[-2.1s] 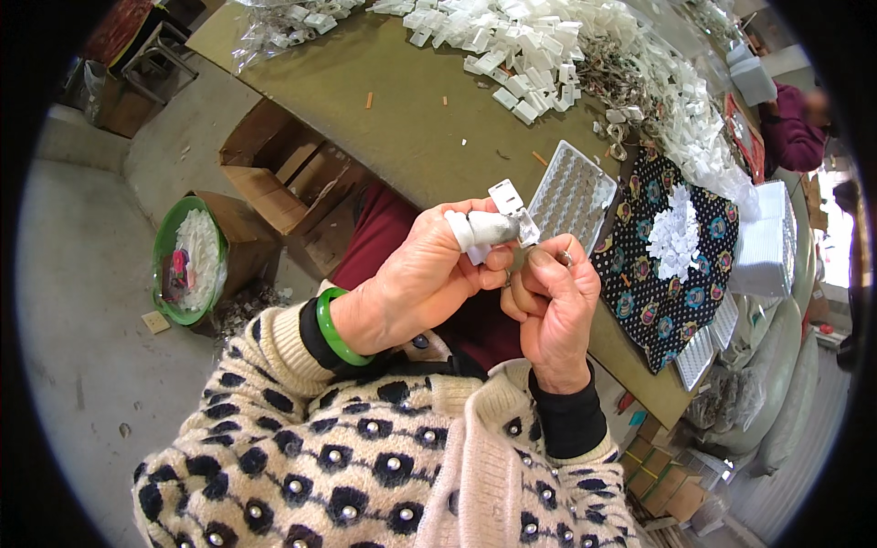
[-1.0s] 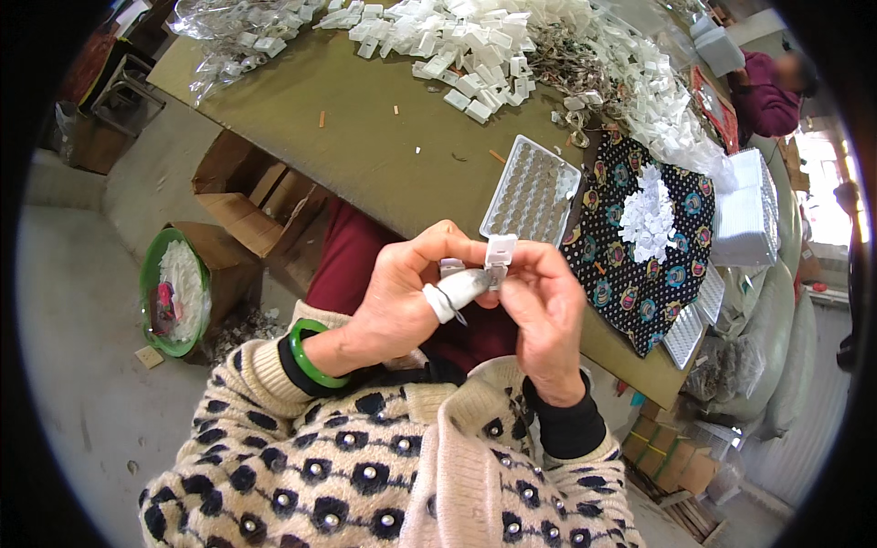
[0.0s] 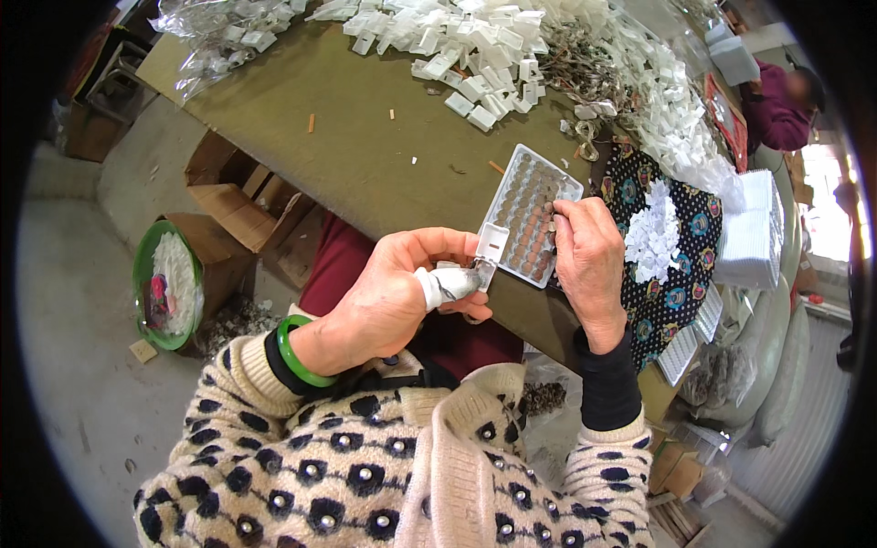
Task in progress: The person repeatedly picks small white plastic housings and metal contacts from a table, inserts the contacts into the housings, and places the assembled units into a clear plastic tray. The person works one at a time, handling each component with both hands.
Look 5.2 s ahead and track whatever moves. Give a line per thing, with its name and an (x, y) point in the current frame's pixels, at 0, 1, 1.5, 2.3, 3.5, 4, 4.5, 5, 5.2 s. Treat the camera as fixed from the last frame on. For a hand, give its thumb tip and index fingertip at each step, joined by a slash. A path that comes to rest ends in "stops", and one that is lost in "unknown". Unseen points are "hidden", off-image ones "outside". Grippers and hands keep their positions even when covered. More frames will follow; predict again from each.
white hinged plastic housing: (488, 256) (501, 268) (485, 269) (496, 249) (504, 276) (500, 274) (503, 295) (495, 296) (490, 301)
coiled wire with metal contact: (473, 315) (471, 330) (470, 337) (477, 310) (473, 329) (456, 341) (459, 354) (461, 358) (469, 357)
left hand: (471, 274)/(485, 251) (491, 298)/(492, 263) (482, 284)/(479, 273) (463, 257)/(492, 236) (475, 297)/(494, 276) (469, 281)/(487, 268) (474, 289)/(495, 281) (469, 282)/(479, 271) (472, 288)/(482, 285)
right hand: (561, 219)/(560, 211) (515, 284)/(520, 270) (574, 218)/(572, 205) (562, 192)/(561, 186) (502, 295)/(512, 257) (515, 270)/(516, 225) (522, 280)/(533, 270) (474, 307)/(494, 269) (472, 305)/(492, 273)

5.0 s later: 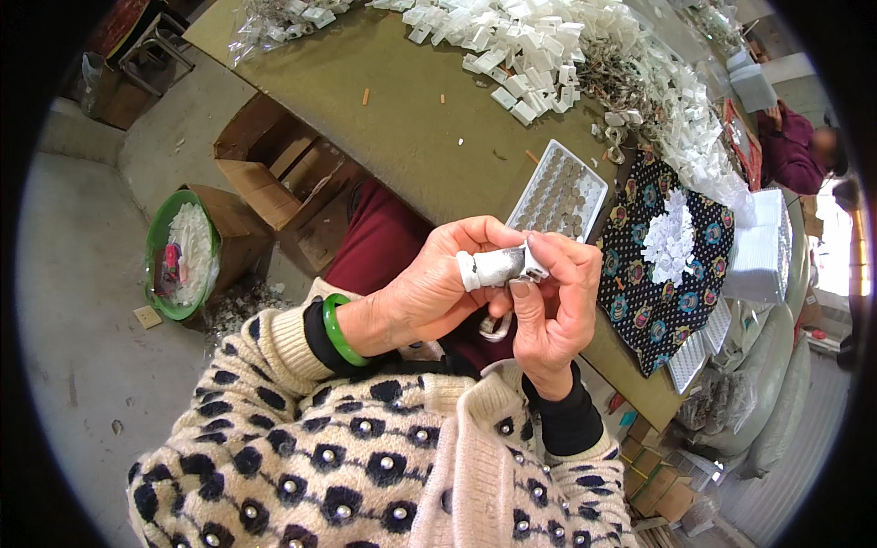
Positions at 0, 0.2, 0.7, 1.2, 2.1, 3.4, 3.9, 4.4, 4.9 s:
white hinged plastic housing: (532, 267) (527, 271) (518, 267) (523, 274) (525, 282) (523, 293) (522, 260) (525, 258) (515, 279)
coiled wire with metal contact: (495, 326) (502, 326) (491, 323) (537, 290) hidden hidden hidden hidden hidden
left hand: (509, 251)/(518, 243) (511, 257)/(519, 257) (502, 249)/(507, 255) (505, 260)/(520, 250) (514, 271)/(529, 261) (516, 280)/(519, 278) (494, 232)/(525, 235) (508, 235)/(531, 236) (504, 260)/(515, 259)
right hand: (511, 278)/(533, 241) (511, 273)/(531, 244) (503, 272)/(526, 240) (639, 252)/(642, 243) (601, 274)/(603, 265) (536, 301)/(536, 293) (615, 144)/(628, 152) (613, 167)/(617, 169) (531, 283)/(543, 282)

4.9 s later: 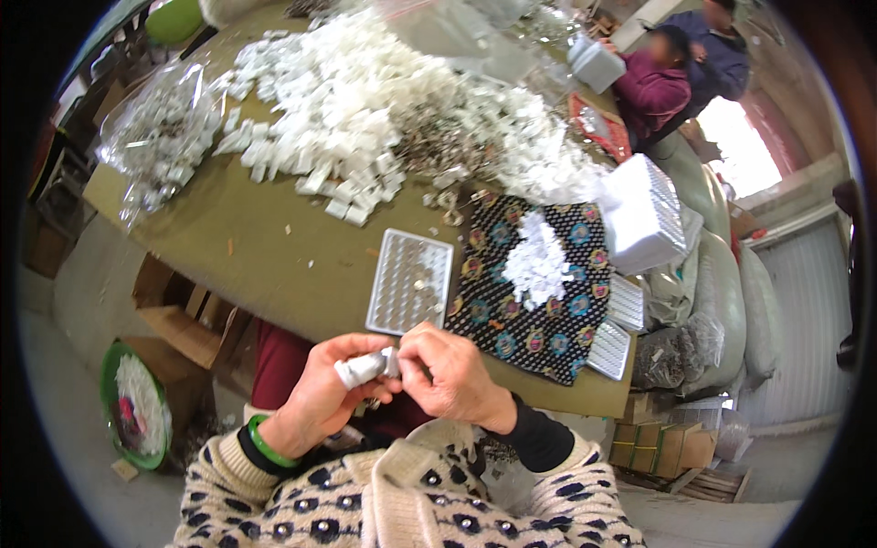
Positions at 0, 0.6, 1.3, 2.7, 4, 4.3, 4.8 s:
white hinged plastic housing: (391, 362) (386, 361) (397, 339) (372, 366) (450, 176) (450, 183) (450, 183)
coiled wire with metal contact: hidden hidden (403, 390) (398, 368) (444, 189) (448, 206) (448, 206)
coiled wire with metal contact: hidden hidden hidden (493, 205) (471, 236) (506, 234) (447, 323)
left hand: (376, 350)/(389, 343) (373, 355)/(381, 347) (358, 327)/(385, 318) (362, 346)/(381, 333) (423, 187)/(424, 173) (419, 241)/(425, 228) (409, 323)/(410, 302)
right hand: (405, 360)/(412, 357) (403, 362)/(405, 358) (468, 253)/(466, 253) (486, 206)/(487, 203) (476, 241)/(473, 231) (510, 246)/(509, 233) (451, 326)/(459, 295)

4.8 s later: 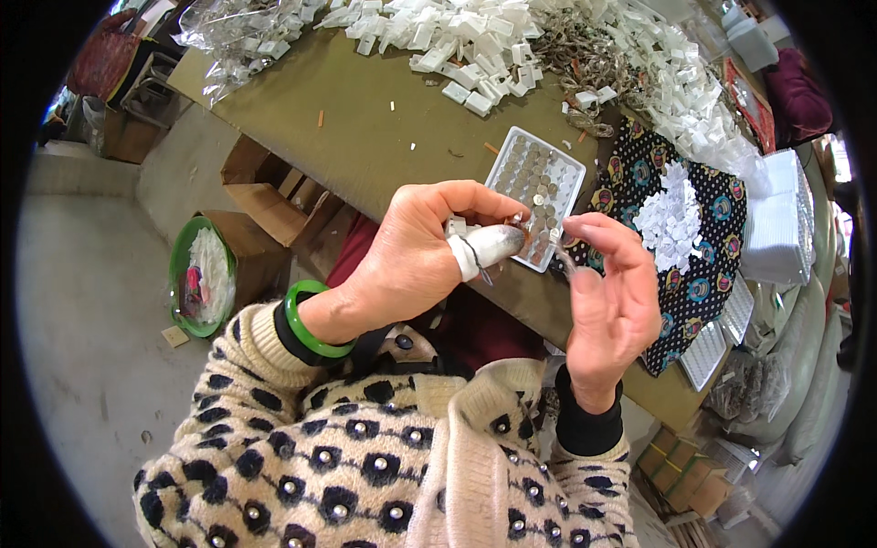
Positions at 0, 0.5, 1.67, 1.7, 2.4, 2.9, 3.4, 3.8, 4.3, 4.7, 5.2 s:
white hinged plastic housing: hidden hidden (456, 92) (456, 92) (456, 92) (452, 127) (435, 174) (482, 223) (495, 248) (492, 266) (465, 282)
coiled wire with metal contact: (562, 256) (484, 275) (465, 247) (464, 246) (405, 90) (381, 115) (433, 243) (476, 289) (487, 306) (477, 322) hidden
coiled wire with metal contact: hidden hidden (469, 320) (469, 320) (504, 291) (500, 295) (598, 222) (635, 266) stops
thin metal pick: hidden hidden hidden hidden hidden hidden hidden hidden hidden (539, 286) (488, 290)
left hand: (515, 241)/(523, 216) (488, 244)/(501, 224) (435, 230)/(457, 253) (432, 227)/(455, 251) (453, 134)/(465, 126) (448, 150)/(446, 138) (396, 175)/(442, 159) (439, 223)/(494, 221) (463, 246)/(503, 242) (489, 273)/(505, 270) (474, 292)/(463, 292)
right hand: (567, 261)/(588, 225) (514, 247)/(520, 233) (494, 274)/(498, 264) (491, 270)/(496, 259) (509, 261)/(513, 255) (501, 261)/(500, 248) (606, 233)/(607, 231) (629, 280)/(634, 271) (611, 281)/(616, 277) (547, 294)/(549, 286) (493, 297)/(495, 286)

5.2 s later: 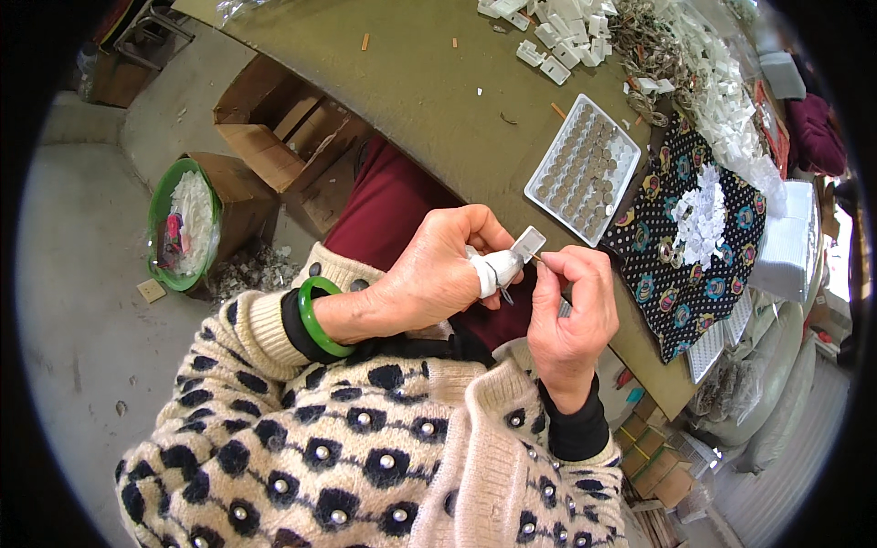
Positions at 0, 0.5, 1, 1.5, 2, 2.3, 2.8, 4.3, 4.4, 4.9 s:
white hinged plastic housing: (525, 248) (515, 243) (520, 243) (518, 241) (515, 237) (515, 237) (513, 236) (534, 254) (540, 260) (538, 285)
thin metal pick: (540, 259) (536, 257) (532, 255) (528, 253) hidden hidden hidden (674, 259) (665, 253) (586, 317)
left hand: (524, 260)/(507, 258) (513, 263)/(494, 259) (514, 258)/(498, 256) (510, 257)/(494, 256) (512, 259)/(492, 256) (514, 256)/(493, 255) (512, 251)/(494, 253) (521, 272)/(524, 246) (521, 274)/(531, 250) (520, 286)/(529, 265)
right hand: (542, 267)/(551, 256) (532, 257)/(529, 248) (534, 258)/(533, 249) (538, 259)/(537, 252) (526, 260)/(525, 247) (523, 261)/(526, 242) (517, 259)/(518, 239) (686, 261)/(684, 247) (673, 269)/(671, 254) (554, 290)/(555, 271)

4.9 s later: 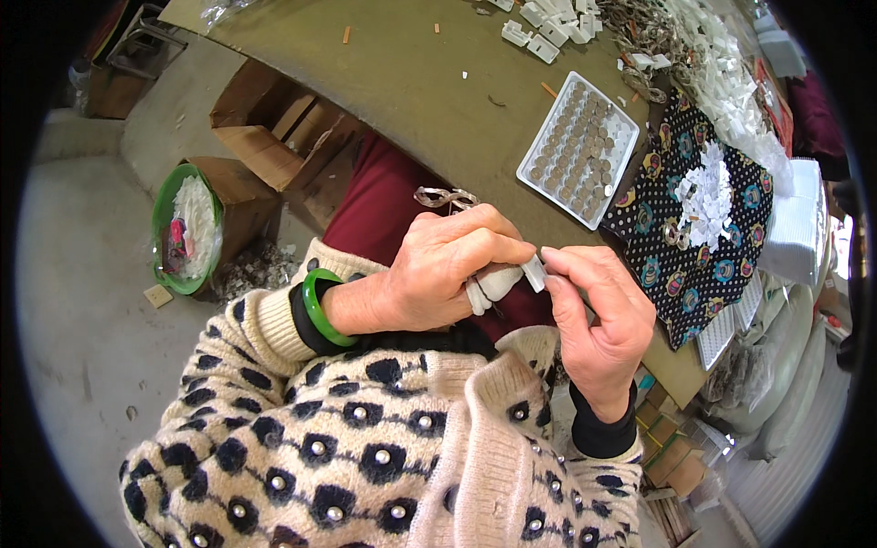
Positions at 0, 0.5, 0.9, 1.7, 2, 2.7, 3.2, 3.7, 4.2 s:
white hinged plastic housing: (533, 271) (534, 303) (526, 301) (526, 312) (523, 306) (529, 258) (546, 216) (554, 210) (549, 216)
coiled wire with metal contact: (445, 199) (459, 215) (471, 226) (472, 228) (475, 229) (516, 309) (530, 274) hidden hidden
coiled wire with metal contact: (676, 233) (676, 233) (676, 233) (676, 233) (676, 233) (690, 224) (647, 255) (542, 290) (551, 318)
thin metal pick: (586, 304) (574, 309) (564, 312) hidden hidden hidden hidden hidden hidden
left hand: (517, 273)/(525, 251) (510, 286)/(523, 277) (497, 300)/(517, 279) (500, 306)/(516, 285) (496, 305)/(518, 286) (516, 249)/(536, 250) (527, 222)/(551, 216) (518, 212)/(549, 191) (526, 241)/(541, 209)
right hand: (552, 276)/(552, 256) (553, 304)/(555, 292) (546, 290)/(549, 289) (542, 325)/(544, 303) (528, 332)/(543, 310) (695, 198)/(713, 197) (691, 219)/(693, 208) (564, 252)/(572, 237) (563, 253)/(574, 248)

